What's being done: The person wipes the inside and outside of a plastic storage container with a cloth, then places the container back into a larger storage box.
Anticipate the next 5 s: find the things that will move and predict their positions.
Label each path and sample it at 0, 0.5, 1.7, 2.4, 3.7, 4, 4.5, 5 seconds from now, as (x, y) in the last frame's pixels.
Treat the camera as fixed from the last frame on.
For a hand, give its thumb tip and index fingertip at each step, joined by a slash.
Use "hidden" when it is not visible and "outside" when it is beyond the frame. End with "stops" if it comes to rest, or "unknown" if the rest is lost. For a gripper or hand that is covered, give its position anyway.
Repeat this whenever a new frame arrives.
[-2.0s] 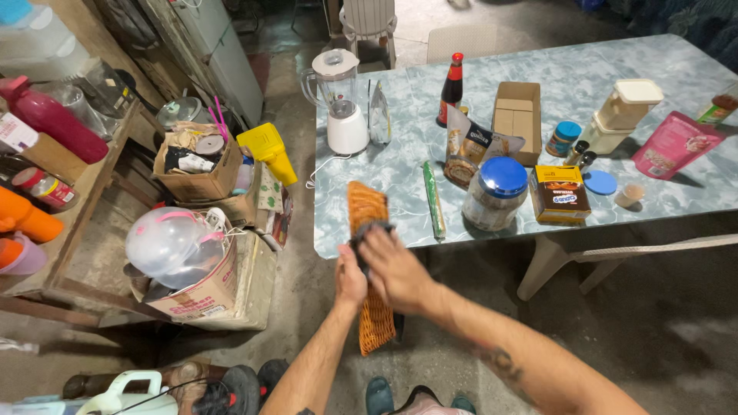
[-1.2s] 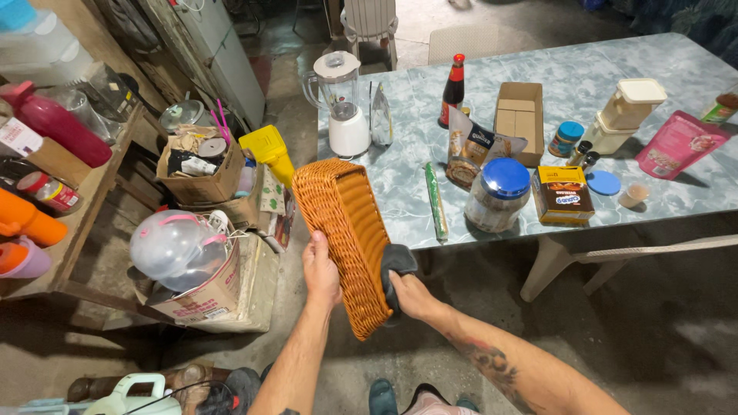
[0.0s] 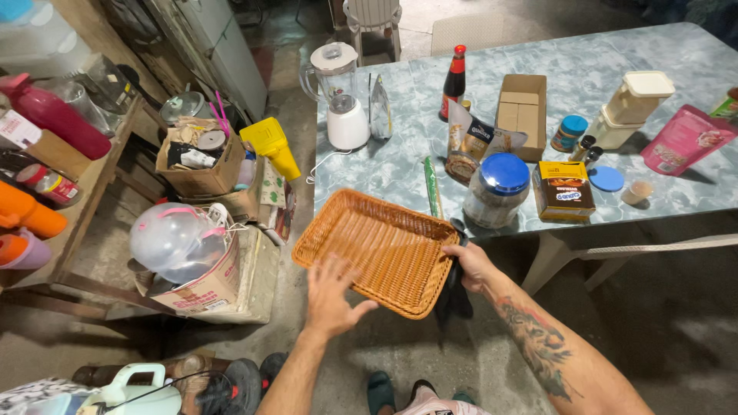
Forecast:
orange woven basket: (378, 251) (375, 250) (366, 253) (375, 253) (363, 254) (375, 264) (353, 291) (249, 263)
dark gray cloth: (455, 282) (461, 269) (386, 220) (366, 237) (404, 230) (401, 270) (386, 313) (395, 209)
left hand: (372, 304)/(356, 272) (280, 270)/(307, 259) (326, 279)/(326, 257) (350, 277)/(341, 248) (328, 290)/(321, 260) (342, 294)/(335, 270) (327, 324)/(315, 302) (233, 311)/(226, 294)
right hand: (445, 247)/(440, 244) (449, 242)/(442, 238) (403, 194)/(412, 183) (374, 256)/(375, 238) (398, 264)/(391, 240) (392, 294)/(384, 285) (385, 317)/(376, 302) (408, 194)/(409, 183)

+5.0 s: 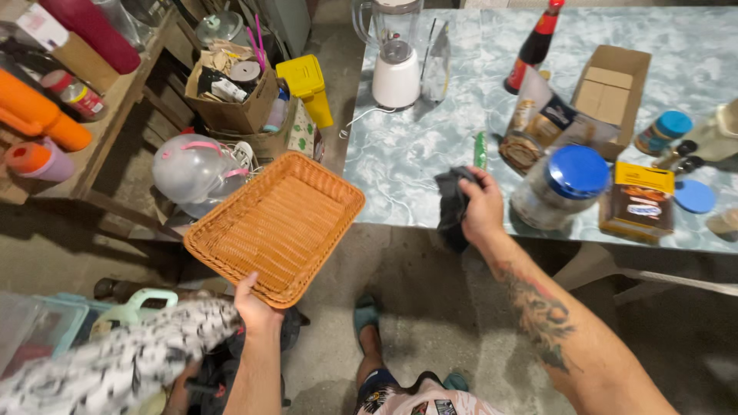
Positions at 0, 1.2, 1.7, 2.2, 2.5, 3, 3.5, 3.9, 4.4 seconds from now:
orange woven basket: (277, 228) (269, 161) (321, 175) (376, 176) (390, 169) stops
dark gray cloth: (453, 205) (376, 171) (428, 194) (459, 194) (468, 198) stops
large clear jar with blue lid: (559, 188) (559, 188) (559, 188) (559, 188) (559, 188) (559, 188) (559, 188) (559, 188) (575, 192)
left hand: (254, 275)/(250, 254) (226, 202)/(238, 191) (284, 213)/(294, 202) (362, 215)/(377, 214) (374, 221)/(369, 228) (357, 213)/(348, 192) (359, 200)/(352, 190) (399, 187)/(397, 174) (481, 203)/(482, 193)
right hand: (464, 182)/(468, 168) (347, 187)/(351, 163) (421, 218)/(419, 192) (450, 214)/(463, 195) (428, 220)/(436, 204) (430, 218)/(431, 197) (432, 212)/(436, 199) (486, 185)/(495, 172) (556, 189)/(616, 158)

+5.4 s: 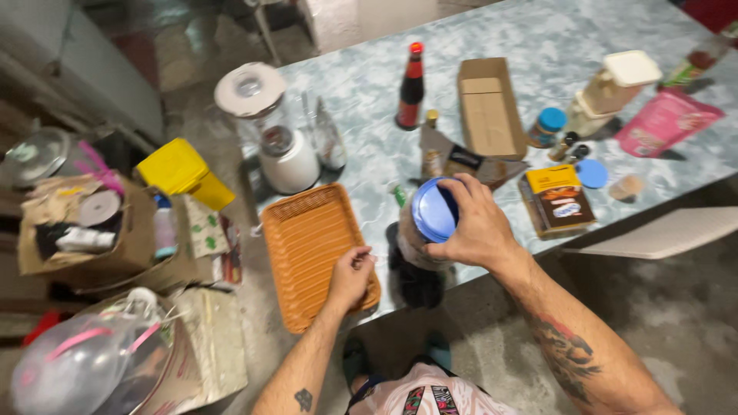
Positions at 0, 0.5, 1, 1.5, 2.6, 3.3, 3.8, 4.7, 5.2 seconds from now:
large clear jar with blue lid: (430, 222) (301, 263) (292, 273) (308, 272) (309, 274) (307, 273) (305, 270) (308, 271) (313, 271)
Quaker oats bag: (464, 164) (464, 164) (464, 164) (457, 167) (386, 182) (288, 223) (292, 219) (299, 209) (305, 208)
long green wrap roll: (400, 196) (400, 196) (400, 196) (400, 196) (400, 196) (400, 196) (400, 196) (411, 227) (413, 221)
left hand: (373, 259)/(371, 252) (272, 271)/(276, 266) (274, 270)/(278, 264) (300, 250)/(296, 237) (292, 252)/(289, 238) (293, 253)/(287, 239) (291, 251)/(287, 237) (299, 237)/(292, 216) (301, 236)/(290, 213)
right hand: (430, 248)/(441, 181) (304, 290)/(293, 228) (292, 309)/(286, 245) (426, 176)/(427, 158) (384, 155)/(381, 149) (290, 201)/(276, 198) (296, 207)/(284, 205) (420, 236)/(428, 223) (419, 229)/(423, 215)

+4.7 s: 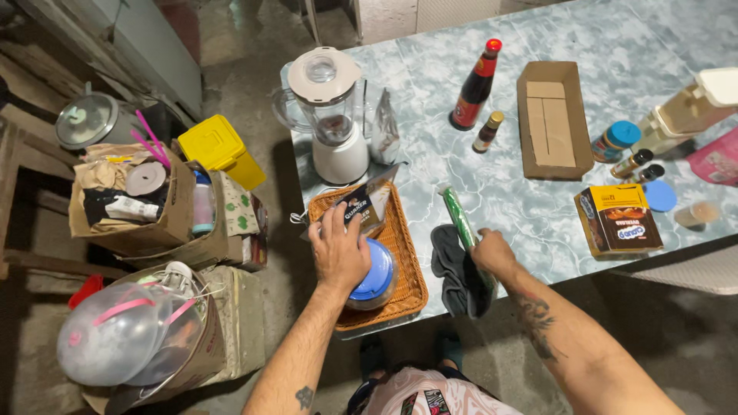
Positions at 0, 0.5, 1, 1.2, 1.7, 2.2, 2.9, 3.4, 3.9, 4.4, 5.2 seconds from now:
dark gray cloth: (460, 272) (460, 272) (460, 272) (460, 272) (460, 272) (460, 260) (492, 266) (570, 242) (571, 230) (568, 222) (563, 226)
long green wrap roll: (466, 234) (470, 229) (407, 242) (400, 245) (398, 236) (391, 239) stops
shallow open cardboard box: (553, 120) (553, 120) (553, 120) (553, 120) (553, 120) (553, 120) (553, 120) (553, 120) (553, 120) (553, 120) (562, 134)
left hand: (363, 239)/(357, 216) (365, 237)/(356, 213) (364, 240)/(356, 216) (364, 238)/(356, 216) (366, 241)/(360, 219) (381, 256)/(385, 247) (401, 249)/(381, 247) (418, 258)/(392, 256) (502, 229)/(486, 213) (542, 201)/(528, 175) (541, 181)/(536, 182)
right hand: (473, 244)/(481, 231) (474, 237)/(478, 222) (405, 251)/(414, 235) (402, 251)/(405, 239) (404, 275)/(399, 246) (426, 270)/(423, 257) (501, 291)/(489, 280) (570, 270)/(560, 262) (570, 257)/(563, 252) (569, 243)/(565, 240) (568, 247)/(566, 242)

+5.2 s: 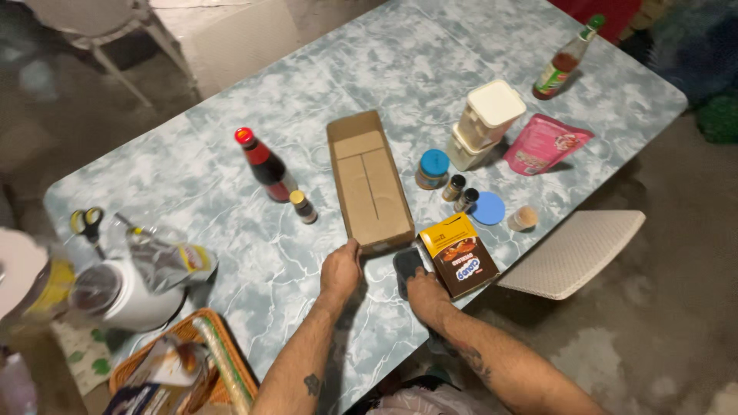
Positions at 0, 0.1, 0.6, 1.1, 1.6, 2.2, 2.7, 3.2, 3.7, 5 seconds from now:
dark gray cloth: (409, 267) (408, 275) (408, 280) (407, 294) stops
shallow open cardboard box: (370, 183) (370, 194) (365, 299) (289, 343) (286, 334) stops
left hand: (357, 248)/(354, 250) (354, 263)/(351, 263) (345, 391)/(342, 389) outside outside outside outside outside outside outside
right hand: (418, 291)/(416, 284) (417, 292)/(415, 284) (411, 308)/(397, 288) (359, 357)/(352, 341) outside outside outside outside outside outside

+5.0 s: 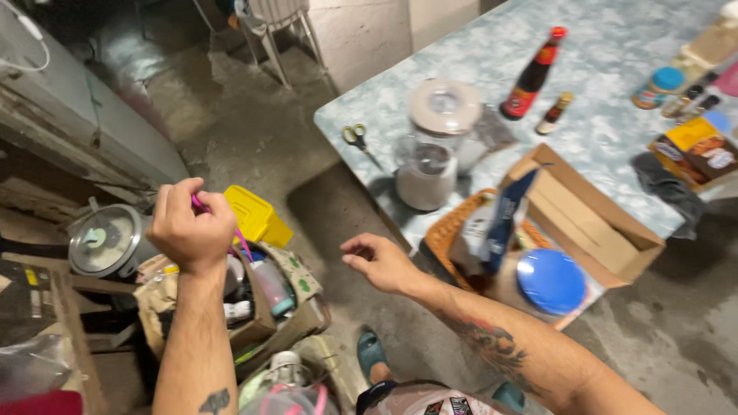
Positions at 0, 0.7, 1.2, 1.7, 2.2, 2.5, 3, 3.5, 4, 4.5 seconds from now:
shallow open cardboard box: (582, 217) (582, 217) (582, 217) (582, 217) (582, 217) (582, 217) (582, 217) (561, 204) (550, 210) (537, 221)
pink fly swatter: (228, 226) outside outside outside outside outside (582, 60) (573, 91) stops
left hand: (196, 193)/(198, 185) outside (700, 148)/(699, 119) (647, 98)/(636, 79) (610, 91)/(604, 80) (603, 90)/(596, 81) (572, 124)/(565, 121) (578, 221)/(555, 213) (589, 231)/(579, 225) (592, 298)/(575, 277)
right hand: (347, 260)/(345, 251) (731, 236)/(726, 215) outside (735, 36)/outside (660, 24)/outside (644, 29)/(664, 3) (598, 103)/(600, 85) (573, 162)/(568, 155) (572, 214)/(562, 200) (574, 223)/(562, 209)

